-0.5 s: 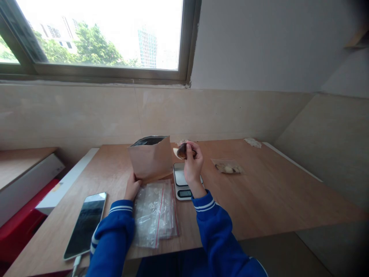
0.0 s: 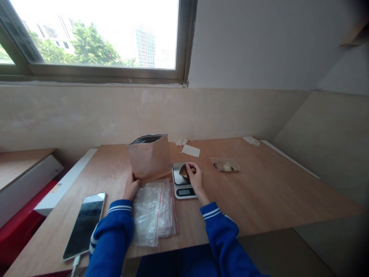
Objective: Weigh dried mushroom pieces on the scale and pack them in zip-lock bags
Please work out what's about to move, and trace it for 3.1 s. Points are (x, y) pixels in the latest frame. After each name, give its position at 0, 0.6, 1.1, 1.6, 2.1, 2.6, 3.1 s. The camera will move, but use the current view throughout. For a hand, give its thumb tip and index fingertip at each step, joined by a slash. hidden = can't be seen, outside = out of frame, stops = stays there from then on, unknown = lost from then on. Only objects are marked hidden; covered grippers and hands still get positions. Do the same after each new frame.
brown mushroom piece: hidden hidden (195, 168) (179, 177) (182, 176) stops
dark mushroom piece: hidden hidden hidden hidden (211, 170) (207, 173) (195, 178)
left hand: (139, 181)/(140, 170) (139, 181)/(140, 169) (139, 177)/(137, 168) (139, 173)/(136, 167) (139, 174)/(134, 165) (139, 174)/(132, 164) (137, 174)/(130, 166)
right hand: (188, 164)/(186, 165) (202, 160)/(200, 160) (200, 164)/(198, 163) (180, 166)/(178, 166) (216, 168)/(214, 167) (212, 170)/(212, 170) (199, 172)/(199, 173)

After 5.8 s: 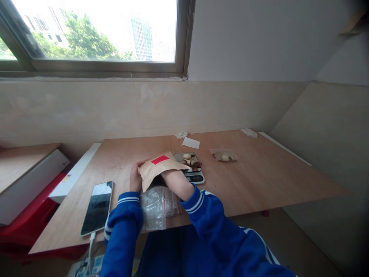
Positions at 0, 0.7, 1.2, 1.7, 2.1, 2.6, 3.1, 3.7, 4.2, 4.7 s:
brown paper pouch with red label: (160, 167) (156, 157) (153, 151) (152, 149) stops
clear zip-lock bag: (153, 209) (153, 209) (153, 209) (153, 209) (153, 209) (153, 209) (151, 198) stops
dark mushroom piece: (197, 165) (197, 165) (197, 165) (200, 163) (215, 166) stops
dark narrow mushroom piece: hidden hidden (204, 157) (206, 160) (219, 165) (210, 164) (201, 165) (195, 168) stops
right hand: (160, 171)/(151, 166) (156, 179)/(153, 177) (201, 154)/(201, 157) (204, 158)/(205, 158) (215, 163)/(217, 163) (210, 166)/(208, 164) (203, 170)/(198, 167) (205, 168)/(199, 163) (213, 165)/(207, 165) (211, 165)/(207, 167)

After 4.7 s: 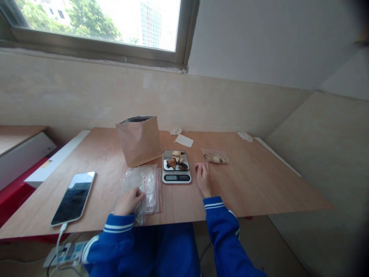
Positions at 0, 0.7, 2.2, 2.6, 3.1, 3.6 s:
dark mushroom piece: (202, 167) (202, 167) (202, 167) (199, 171) (171, 149) (169, 155)
small pale mushroom piece: (176, 153) (176, 153) (198, 159) stops
left hand: (143, 193)/(140, 199) (131, 157)/(114, 149) (141, 159)/(130, 152) stops
right hand: (200, 165)/(195, 167) (196, 165)/(191, 162) (198, 163)/(199, 159) (198, 169)/(196, 169) (168, 149)/(167, 146) (193, 152)/(188, 151)

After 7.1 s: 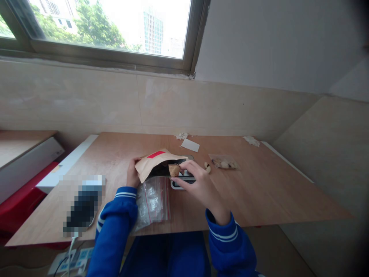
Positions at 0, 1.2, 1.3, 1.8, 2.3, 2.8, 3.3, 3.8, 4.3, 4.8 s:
clear zip-lock bag: (147, 204) (147, 204) (147, 204) (143, 199) (138, 196) (132, 196) stops
pale rounded mushroom piece: (193, 163) (193, 163) (193, 163) (193, 163) (193, 163) (193, 163) (193, 162) (200, 159) (214, 174) (215, 173)
tan mushroom piece: (174, 170) (182, 162) stops
right hand: (174, 178)/(176, 170) (210, 173)/(204, 171) (212, 176)/(206, 173) (212, 177)/(206, 175) (211, 178)/(205, 175) (207, 175)/(202, 171) (193, 160)/(191, 159) (201, 161)/(204, 159) (210, 175)/(214, 165) (214, 177)/(215, 168)

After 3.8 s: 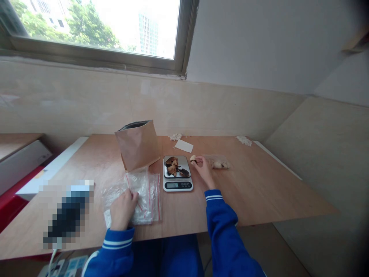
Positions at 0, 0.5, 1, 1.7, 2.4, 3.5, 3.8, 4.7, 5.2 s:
clear zip-lock bag: (121, 199) (119, 198) (122, 198) (122, 198) (122, 199) (122, 198) (122, 199) (122, 199) (128, 201)
pale rounded mushroom piece: (193, 159) (207, 174) (208, 173) (199, 166) (182, 164) (182, 164) (182, 164) (200, 169) (200, 170)
left hand: (134, 193)/(131, 198) (134, 192)/(131, 197) (134, 190)/(132, 197) (134, 190)/(133, 196) (134, 190)/(133, 196) (134, 190)/(133, 197) (134, 190)/(133, 196) (134, 190)/(133, 196) (127, 170)/(117, 168)
right hand: (194, 162)/(197, 160) (203, 176)/(207, 165) (207, 178)/(208, 168) (198, 168)/(199, 163) (199, 167)/(196, 162) (194, 166)/(188, 160) (186, 160)/(179, 160) (198, 169)/(198, 167) (172, 172)/(169, 165)

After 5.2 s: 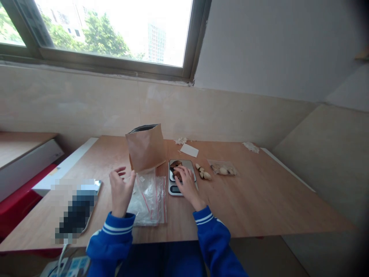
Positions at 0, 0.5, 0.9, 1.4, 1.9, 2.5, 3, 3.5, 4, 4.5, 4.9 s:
brown paper pouch with red label: (146, 148) (146, 148) (155, 162) (157, 171) (157, 172) (154, 162) (147, 151) (144, 149) stops
clear zip-lock bag: (135, 200) (135, 200) (135, 200) (135, 200) (135, 200) (135, 200) (135, 200) (135, 200) (130, 195) (129, 200) (126, 200)
tan mushroom piece: hidden hidden hidden hidden hidden (179, 160) (186, 166) stops
left hand: (134, 171)/(125, 169) (146, 167)/(134, 154) (143, 170)/(138, 164) (144, 170)/(140, 167) (143, 170)/(139, 167) (142, 171)/(138, 165) (137, 172)/(134, 167) (125, 169)/(123, 164) (144, 190)/(141, 198) (143, 196)/(142, 203) (140, 191)/(139, 196)
right hand: (178, 176)/(175, 169) (198, 168)/(200, 166) (198, 161)/(198, 158) (165, 177)/(157, 173) (157, 174)/(155, 166) (187, 163)/(184, 162) (191, 166)/(187, 167) (206, 173)/(201, 170) (207, 174)/(204, 169) (207, 174)/(204, 171) (209, 177)/(206, 173)

